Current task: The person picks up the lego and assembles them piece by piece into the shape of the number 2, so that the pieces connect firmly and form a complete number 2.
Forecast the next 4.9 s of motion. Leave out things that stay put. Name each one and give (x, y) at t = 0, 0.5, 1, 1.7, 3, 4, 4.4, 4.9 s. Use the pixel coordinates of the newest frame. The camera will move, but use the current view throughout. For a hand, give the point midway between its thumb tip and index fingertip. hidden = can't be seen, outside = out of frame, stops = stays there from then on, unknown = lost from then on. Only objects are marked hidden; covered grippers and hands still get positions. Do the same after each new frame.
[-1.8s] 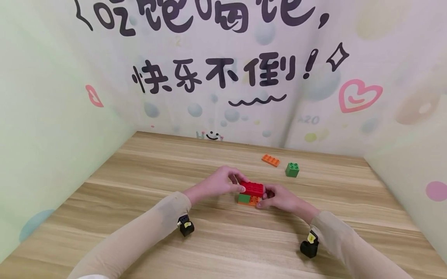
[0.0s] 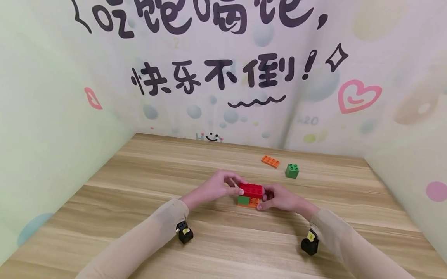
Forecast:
right hand: (258, 203) (258, 203) (258, 203) (258, 203) (263, 184) (278, 162) (284, 161) (288, 164)

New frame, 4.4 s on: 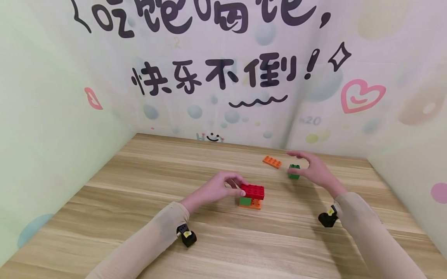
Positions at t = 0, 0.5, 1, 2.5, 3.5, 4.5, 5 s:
green square lego brick: (294, 171) (294, 171) (294, 172) (295, 168) (298, 159) (286, 153) (280, 155)
right hand: (286, 161) (290, 164) (291, 168) (294, 168) (296, 157) (284, 153) (279, 154)

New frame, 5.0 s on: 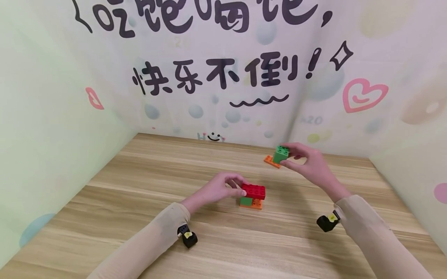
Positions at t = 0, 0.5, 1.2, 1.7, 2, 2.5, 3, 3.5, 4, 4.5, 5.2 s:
green square lego brick: (281, 155) (278, 157) (271, 165) (267, 169) (265, 172) (263, 177) (262, 181) stops
right hand: (280, 154) (277, 156) (270, 164) (267, 169) (265, 172) (263, 177) (262, 181) stops

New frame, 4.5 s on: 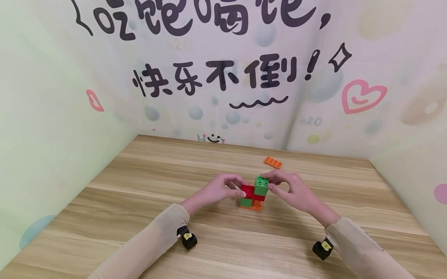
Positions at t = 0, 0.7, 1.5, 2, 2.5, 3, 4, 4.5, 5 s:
right hand: (263, 182) (263, 183) (262, 183) (262, 184) (262, 185) (262, 185) (262, 184) (263, 176) (268, 156)

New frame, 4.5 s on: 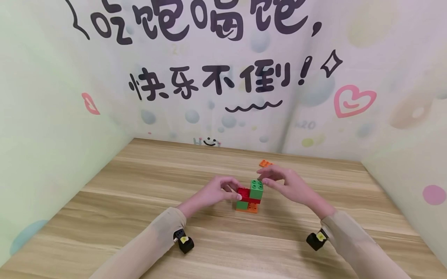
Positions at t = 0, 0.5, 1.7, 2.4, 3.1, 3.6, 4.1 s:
right hand: (259, 178) (263, 158) (266, 161) (266, 165) (267, 167) (271, 163) (271, 162)

